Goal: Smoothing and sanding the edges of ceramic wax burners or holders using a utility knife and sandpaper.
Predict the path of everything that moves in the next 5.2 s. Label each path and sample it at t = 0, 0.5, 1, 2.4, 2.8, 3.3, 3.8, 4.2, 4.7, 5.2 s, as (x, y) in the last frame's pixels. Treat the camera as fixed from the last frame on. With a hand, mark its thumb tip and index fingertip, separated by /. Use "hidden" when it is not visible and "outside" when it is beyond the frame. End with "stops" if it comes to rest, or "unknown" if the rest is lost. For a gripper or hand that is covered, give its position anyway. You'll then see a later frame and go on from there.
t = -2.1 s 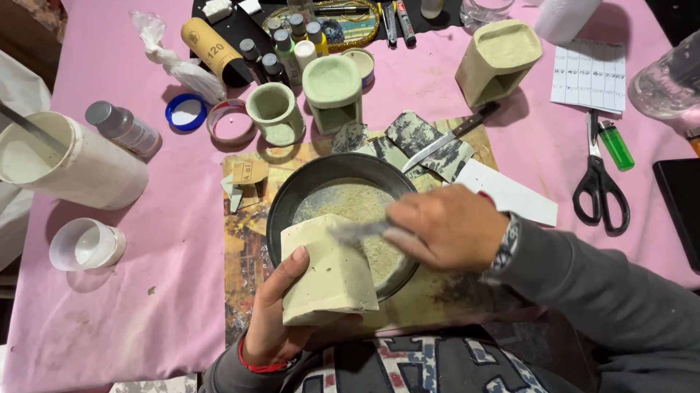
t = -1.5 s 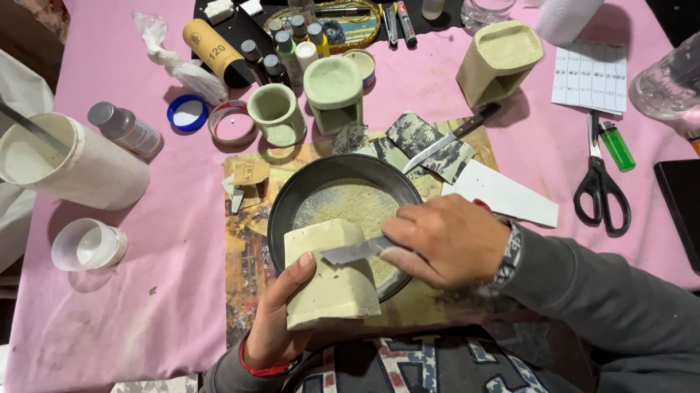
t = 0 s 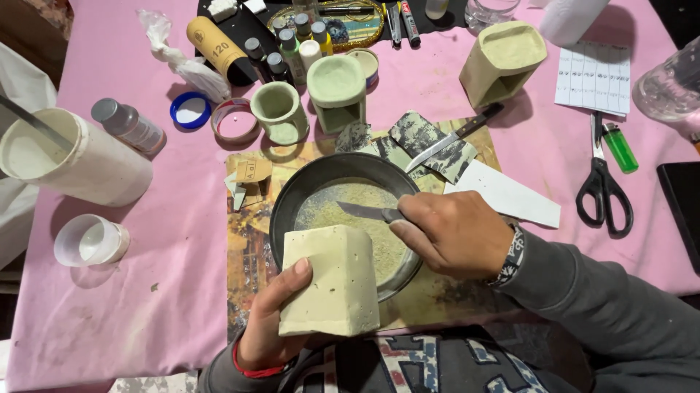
pale square ceramic wax burner: (329, 281) (327, 269) (326, 275) (321, 262) (316, 260) (313, 255) stops
red utility knife: (392, 215) (388, 228) (381, 230) (391, 238) (391, 235) (389, 247) (384, 260) (384, 237) (387, 224) (391, 205)
left hand: (300, 263)/(339, 259) (301, 256)/(337, 252) (308, 263)/(342, 252) (273, 248)/(341, 232) (270, 249)/(316, 230) (266, 244)/(326, 232) (262, 245)/(321, 232) (264, 243)/(328, 233) stops
right hand: (395, 232)/(415, 224) (390, 238)/(407, 227) (383, 236)/(400, 224) (395, 253)/(409, 233) (396, 249)/(411, 236) (394, 257)/(409, 244) (390, 263)/(405, 254) (389, 248)/(403, 238) (391, 235)/(406, 231) (394, 219)/(411, 218)

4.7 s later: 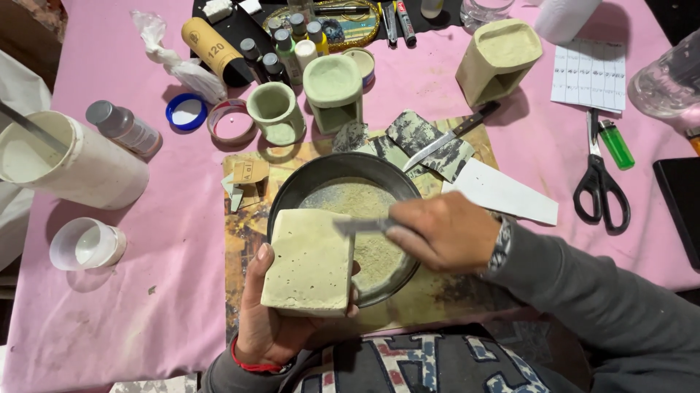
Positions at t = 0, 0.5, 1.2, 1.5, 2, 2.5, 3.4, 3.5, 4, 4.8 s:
red utility knife: (386, 225) (390, 205) (377, 255) (375, 266) (377, 246) (370, 263) (380, 225) (371, 266) (375, 221) (392, 200)
left hand: (260, 246)/(327, 236) (260, 243)/(330, 233) (257, 239)/(323, 226) (256, 235)/(327, 220) (259, 237)/(336, 222) (259, 239)/(332, 225) (258, 239)/(338, 226) (257, 238)/(335, 224) (259, 238)/(337, 223) (255, 242)/(328, 218)
right hand: (390, 236)/(406, 232) (394, 220)/(410, 218) (384, 260)/(401, 255) (383, 278)/(397, 263) (382, 256)/(400, 254) (378, 268)/(394, 263) (384, 236)/(400, 239) (379, 268)/(397, 265) (380, 238)/(396, 237) (400, 212)/(412, 220)

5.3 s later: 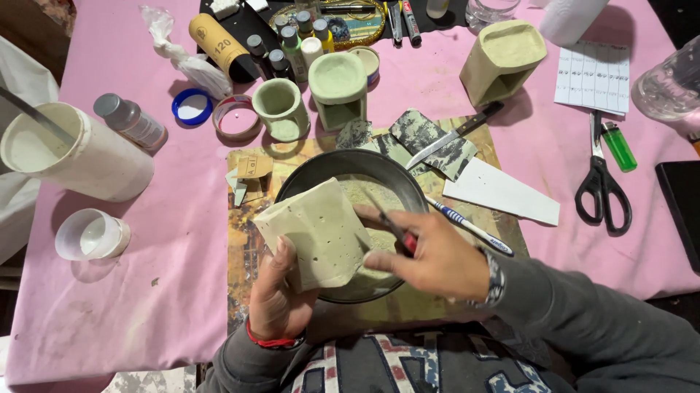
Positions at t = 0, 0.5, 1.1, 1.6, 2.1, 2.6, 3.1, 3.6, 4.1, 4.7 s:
pale square ceramic wax burner: (314, 234) (323, 234) (322, 243) (319, 248) (330, 259) (337, 233) (334, 248) (333, 257) (327, 255) (337, 267)
red utility knife: (400, 233) (399, 234) (414, 269) (399, 249) (397, 213) (408, 244) (394, 242) (390, 235) (393, 271) (396, 233)
left hand: (280, 242)/(311, 220) (304, 240)/(319, 210) (245, 274)/(331, 195) (281, 227)/(313, 209) (273, 221)/(334, 217) (282, 219)/(327, 201) (285, 225)/(322, 210) (294, 226)/(340, 221) (294, 226)/(341, 224) (304, 235)/(346, 233)
right hand: (366, 263)/(353, 211) (365, 272)/(357, 216) (396, 235)/(390, 269) (402, 262)/(419, 250) (390, 223)/(415, 220) (385, 277)/(376, 244) (396, 259)/(387, 255) (387, 254)/(409, 240) (389, 272)/(416, 262) (388, 240)/(407, 227)

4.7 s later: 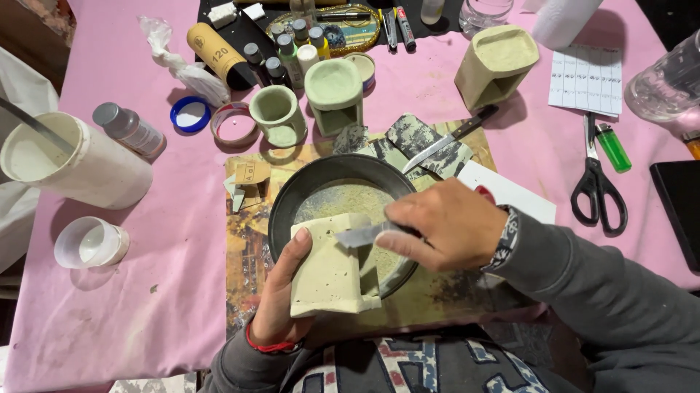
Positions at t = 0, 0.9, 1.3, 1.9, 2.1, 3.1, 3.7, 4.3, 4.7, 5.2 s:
pale square ceramic wax burner: (332, 264) (335, 266) (336, 267) (328, 247) (322, 230) (309, 238) (306, 226) (330, 207) (329, 219) (327, 224)
red utility knife: (390, 229) (392, 219) (390, 217) (401, 190) (415, 204) (393, 265) (392, 199) (400, 209) (406, 220) (392, 229)
left hand: (300, 233)/(342, 231) (300, 233)/(339, 231) (301, 233)/(344, 231) (291, 221)/(334, 213) (294, 221)/(326, 209) (287, 278)/(295, 214) (294, 248)/(293, 210) (318, 227)/(325, 194) (312, 246)/(317, 203) (291, 238)/(315, 213)
right hand: (383, 236)/(402, 223) (389, 224)/(409, 218) (388, 222)/(403, 218) (399, 207)/(412, 207) (392, 237)/(399, 216) (390, 265)/(410, 265) (386, 217)/(406, 228) (368, 223)/(356, 208) (374, 233)/(366, 226) (394, 238)/(413, 245)

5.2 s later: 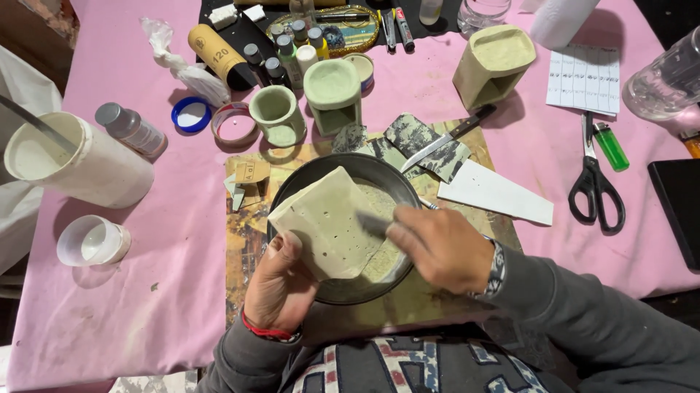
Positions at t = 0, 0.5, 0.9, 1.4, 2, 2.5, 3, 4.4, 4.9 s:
pale square ceramic wax burner: (324, 224) (316, 210) (309, 211) (307, 216) (325, 231) (322, 255) (312, 245) (297, 272) (282, 266)
red utility knife: (387, 228) (380, 247) (393, 207) (390, 220) (416, 206) (450, 157) (468, 126) hidden hidden
blue and white toothbrush: (428, 204) (428, 204) (428, 204) (428, 204) (428, 204) (428, 204) (428, 204) (446, 137) (455, 147)
left hand: (288, 237)/(312, 213) (282, 239)/(294, 217) (278, 243)/(283, 207) (315, 267)/(309, 222) (328, 281)/(325, 251) (280, 277)/(312, 244) (278, 244)/(306, 214) (257, 233)/(286, 231) (240, 224)/(278, 225)
right hand: (389, 237)/(409, 244) (389, 251)/(403, 267) (393, 226)/(407, 248) (394, 228)/(410, 243) (413, 212)/(413, 218) (455, 166)/(462, 168) (476, 132)/(488, 137) (437, 156)/(452, 146) (443, 179)/(448, 166)

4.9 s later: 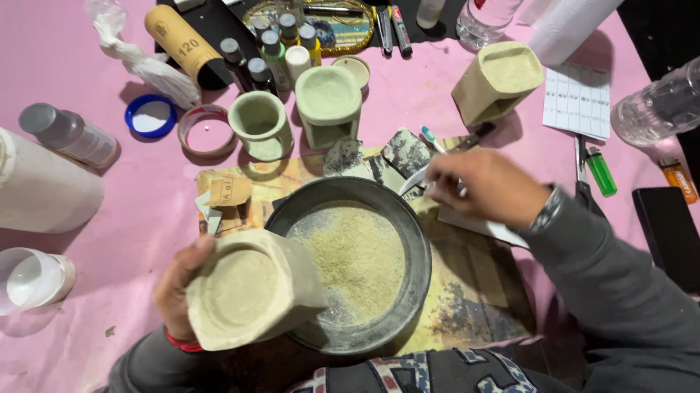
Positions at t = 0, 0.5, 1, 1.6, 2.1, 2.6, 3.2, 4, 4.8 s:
pale square ceramic wax burner: (254, 288) (211, 324) (211, 296) (242, 284) (234, 275) (241, 281) (248, 285) (252, 286) (239, 292)
round dark metal pan: (346, 264) (298, 280) (313, 286) stops
blue and white toothbrush: (451, 166) (484, 201) stops
left hand: (202, 242)/(247, 241) (130, 286)/(162, 285) (137, 268)/(170, 263) (182, 250)/(224, 241) (167, 246)/(203, 233) (177, 250)/(214, 239) (187, 254)/(231, 241) (191, 258)/(231, 244) (176, 264)/(225, 247)
right hand: (430, 194)/(435, 180) (364, 249)/(364, 246) (507, 216)/(493, 193) (480, 235)/(474, 204) (477, 279)/(509, 234) (438, 280)/(474, 230) (446, 284)/(490, 237) (374, 258)/(363, 212) (417, 232)/(410, 216)

